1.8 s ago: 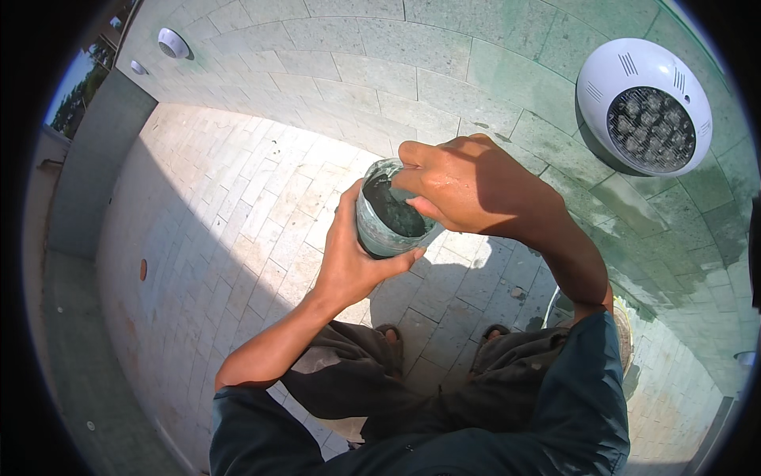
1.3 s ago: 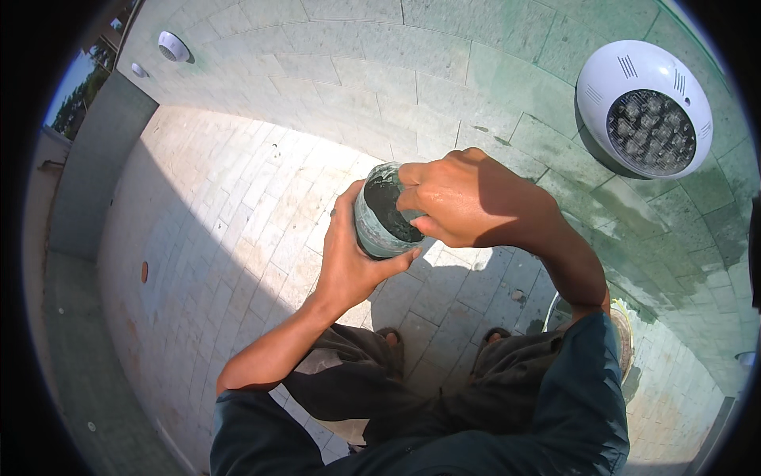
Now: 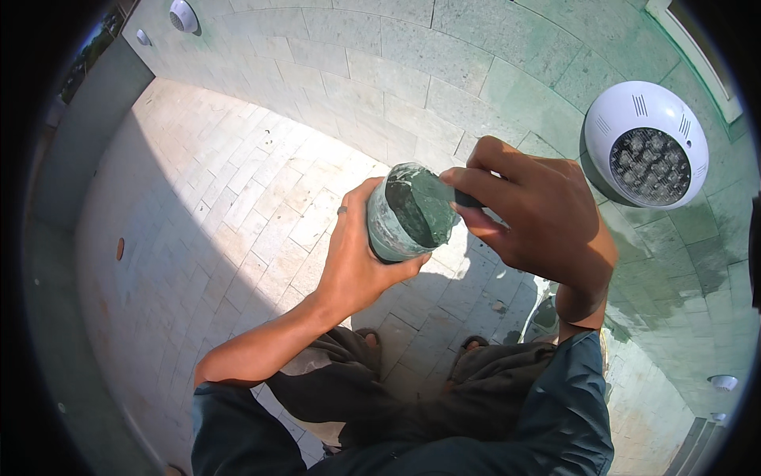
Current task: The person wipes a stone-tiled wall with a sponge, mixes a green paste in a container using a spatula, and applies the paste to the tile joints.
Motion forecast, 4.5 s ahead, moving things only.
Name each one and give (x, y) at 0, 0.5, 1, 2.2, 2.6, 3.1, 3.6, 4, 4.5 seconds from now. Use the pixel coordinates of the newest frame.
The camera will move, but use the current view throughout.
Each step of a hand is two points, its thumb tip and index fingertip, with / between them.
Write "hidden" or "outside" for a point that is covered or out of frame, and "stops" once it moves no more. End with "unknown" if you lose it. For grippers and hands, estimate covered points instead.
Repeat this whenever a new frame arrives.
plastic cup of green paste: (410, 212) (400, 212) (408, 212) (411, 215) (410, 212) (415, 217) (417, 223) (426, 229) (423, 227)
small paste-covered spatula: (449, 194) (423, 204) (433, 196) (444, 209) (452, 213) (454, 219) (446, 241) (475, 243) (447, 230)
left hand: (425, 257)/(378, 177) (421, 255)/(376, 177) (423, 255)/(381, 180) (417, 253)/(389, 181) (415, 250)/(387, 179) (418, 258)/(388, 177) (419, 271)/(398, 184) stops
right hand: (467, 211)/(453, 179) (445, 219)/(441, 200) (454, 207)/(454, 194) (463, 225)/(454, 206) (476, 221)/(462, 206) (479, 229)/(466, 209) (469, 246)/(459, 235) (499, 239)/(491, 230) (472, 223)/(458, 220)

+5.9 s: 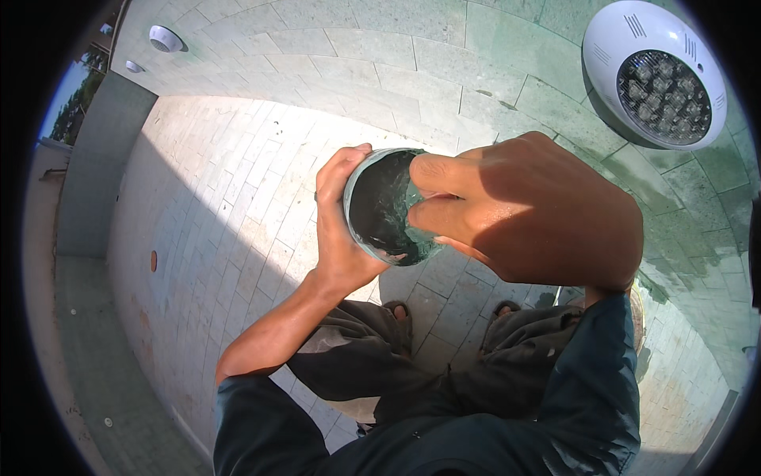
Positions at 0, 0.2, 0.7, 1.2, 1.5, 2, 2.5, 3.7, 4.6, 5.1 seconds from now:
plastic cup of green paste: (392, 206) (393, 207) (385, 205) (419, 193) (419, 183) (423, 187) (429, 195) (410, 177) (386, 166) (387, 165)
small paste-covered spatula: (417, 220) (424, 220) (400, 212) (441, 183) (448, 161) (454, 173) (463, 192) (425, 138) (395, 134) (397, 137)
left hand: (424, 233)/(359, 153) (421, 231)/(349, 156) (420, 232)/(351, 150) (435, 240)/(383, 148) (437, 231)/(382, 147) (437, 235)/(394, 154) (440, 240)/(402, 156) (433, 221)/(375, 151) (420, 204)/(357, 143) (422, 205)/(356, 142)
right hand: (464, 228)/(449, 220) (486, 235)/(470, 223) (451, 229)/(431, 220) (474, 186)/(455, 191) (494, 162)/(465, 148) (492, 171)/(464, 163) (494, 195)/(467, 185) (454, 142)/(439, 127) (402, 142)/(406, 123) (408, 146)/(409, 122)

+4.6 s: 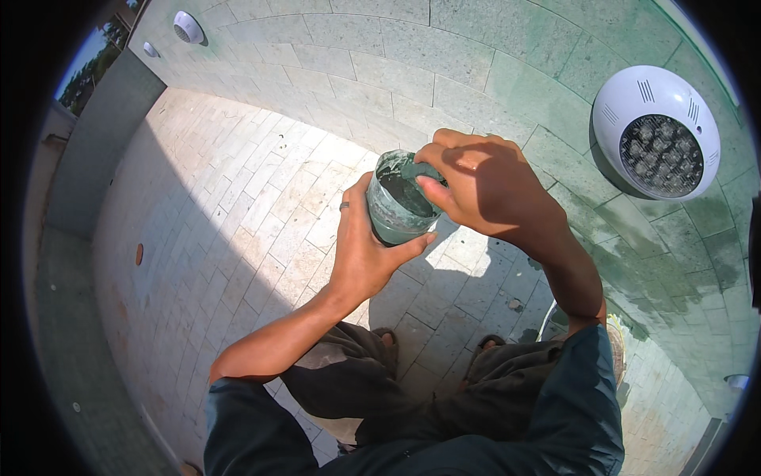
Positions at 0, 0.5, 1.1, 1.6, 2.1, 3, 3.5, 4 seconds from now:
plastic cup of green paste: (403, 199) (405, 198) (409, 202) (403, 217) (403, 227) (400, 236) (400, 239) (376, 258)
small paste-covered spatula: (420, 171) (423, 175) (425, 181) (420, 188) (415, 212) (410, 226) (419, 245) hidden
left hand: (430, 239)/(378, 172) (433, 240)/(377, 172) (436, 246)/(385, 174) (430, 273)/(394, 187) (429, 280)/(407, 197) (423, 296)/(408, 202) (421, 296)/(408, 204) (401, 314)/(402, 233)
right hand: (426, 180)/(430, 162) (433, 185)/(435, 161) (436, 189)/(435, 164) (448, 208)/(434, 176) (440, 223)/(424, 198) (440, 232)/(426, 209) (445, 241)/(427, 225) (453, 260)/(431, 244)

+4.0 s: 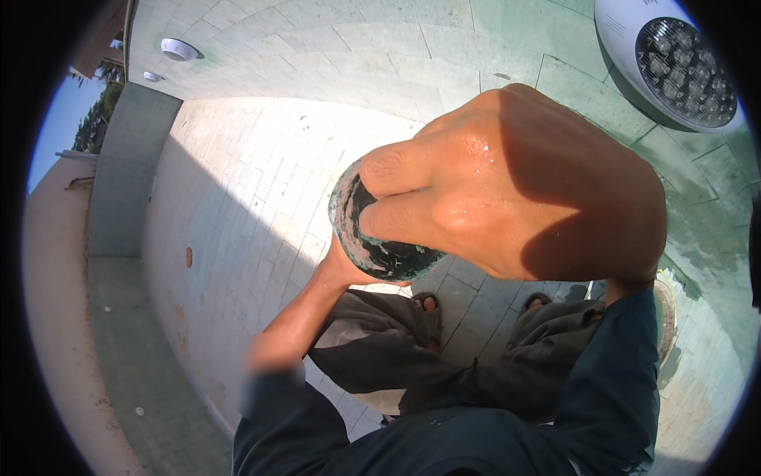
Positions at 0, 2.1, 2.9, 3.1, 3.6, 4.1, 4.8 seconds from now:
plastic cup of green paste: (380, 224) (370, 199) (385, 184) (388, 183) (394, 190) (405, 190) (407, 184)
left hand: (416, 281)/(404, 194) (413, 254)/(387, 185) (424, 226)/(370, 145) (424, 230)/(377, 151) (429, 241)/(384, 154) (432, 243)/(389, 150) (431, 235)/(394, 149)
right hand: (432, 219)/(401, 204) (443, 176)/(439, 172) (429, 183)/(423, 174) (424, 160)/(416, 153) (433, 175)/(423, 163) (443, 170)/(417, 158) (453, 186)/(447, 174)

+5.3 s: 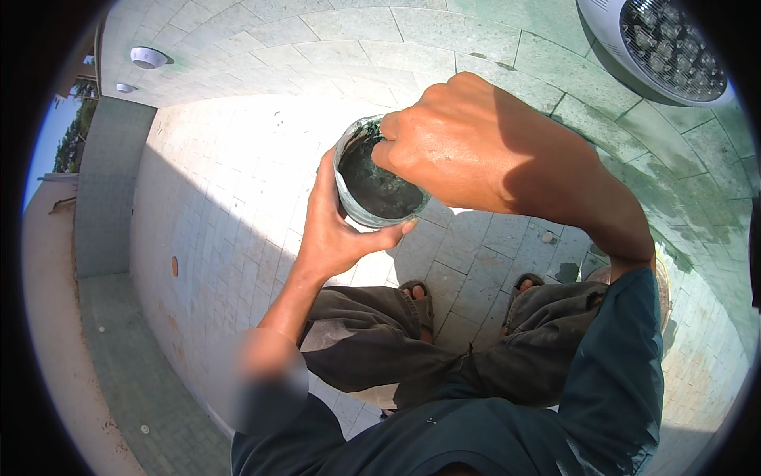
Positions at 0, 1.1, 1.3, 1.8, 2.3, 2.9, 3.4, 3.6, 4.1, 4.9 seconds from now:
plastic cup of green paste: (380, 174) (390, 174) (386, 175) (389, 179) (387, 176) (388, 167) (382, 158) (381, 155) (392, 158) (400, 161)
small paste-covered spatula: hidden (404, 164) (398, 186) (402, 184) (382, 190) (397, 136) (384, 131) (393, 141) (398, 138) (421, 158)
left hand: (412, 227)/(368, 140) (415, 232)/(370, 140) (415, 233)/(368, 142) (413, 232)/(364, 140) (414, 232)/(370, 142) (417, 221)/(365, 139) (417, 206)/(352, 132) (418, 203)/(352, 132) (423, 206)/(360, 128) (425, 216)/(366, 127)
right hand: (428, 161)/(420, 154) (441, 161)/(421, 149) (426, 180)/(411, 165) (432, 173)/(411, 157) (403, 192)/(384, 178) (431, 140)/(424, 126) (409, 138)/(397, 115) (407, 147)/(396, 126) (427, 145)/(426, 130) (439, 161)/(423, 143)

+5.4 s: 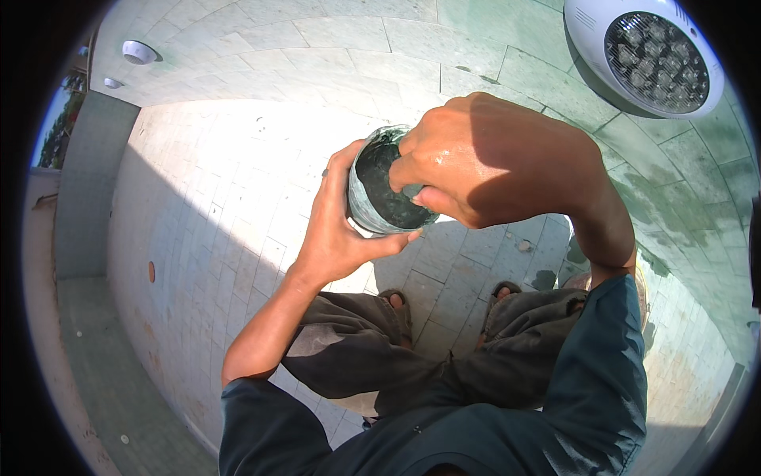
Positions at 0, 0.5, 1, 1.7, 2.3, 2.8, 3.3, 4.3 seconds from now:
plastic cup of green paste: (391, 181) (393, 183) (381, 175) (353, 156) (392, 162) (397, 170) (413, 240) (404, 250)
small paste-covered spatula: (411, 190) (416, 178) (391, 168) (328, 119) (351, 131) (389, 168) (417, 232) hidden
left hand: (412, 237)/(370, 146) (411, 237)/(371, 146) (402, 224)/(360, 140) (398, 205)/(299, 114) (413, 221)/(352, 110) (420, 215)/(380, 139) (424, 260)/(400, 224) (406, 266)/(402, 226)
right hand: (431, 190)/(415, 171) (447, 169)/(456, 162) (415, 171)/(406, 155) (396, 131)/(341, 93) (441, 111)/(373, 97) (416, 171)/(403, 159) (422, 241)/(428, 213) (415, 265)/(405, 226)

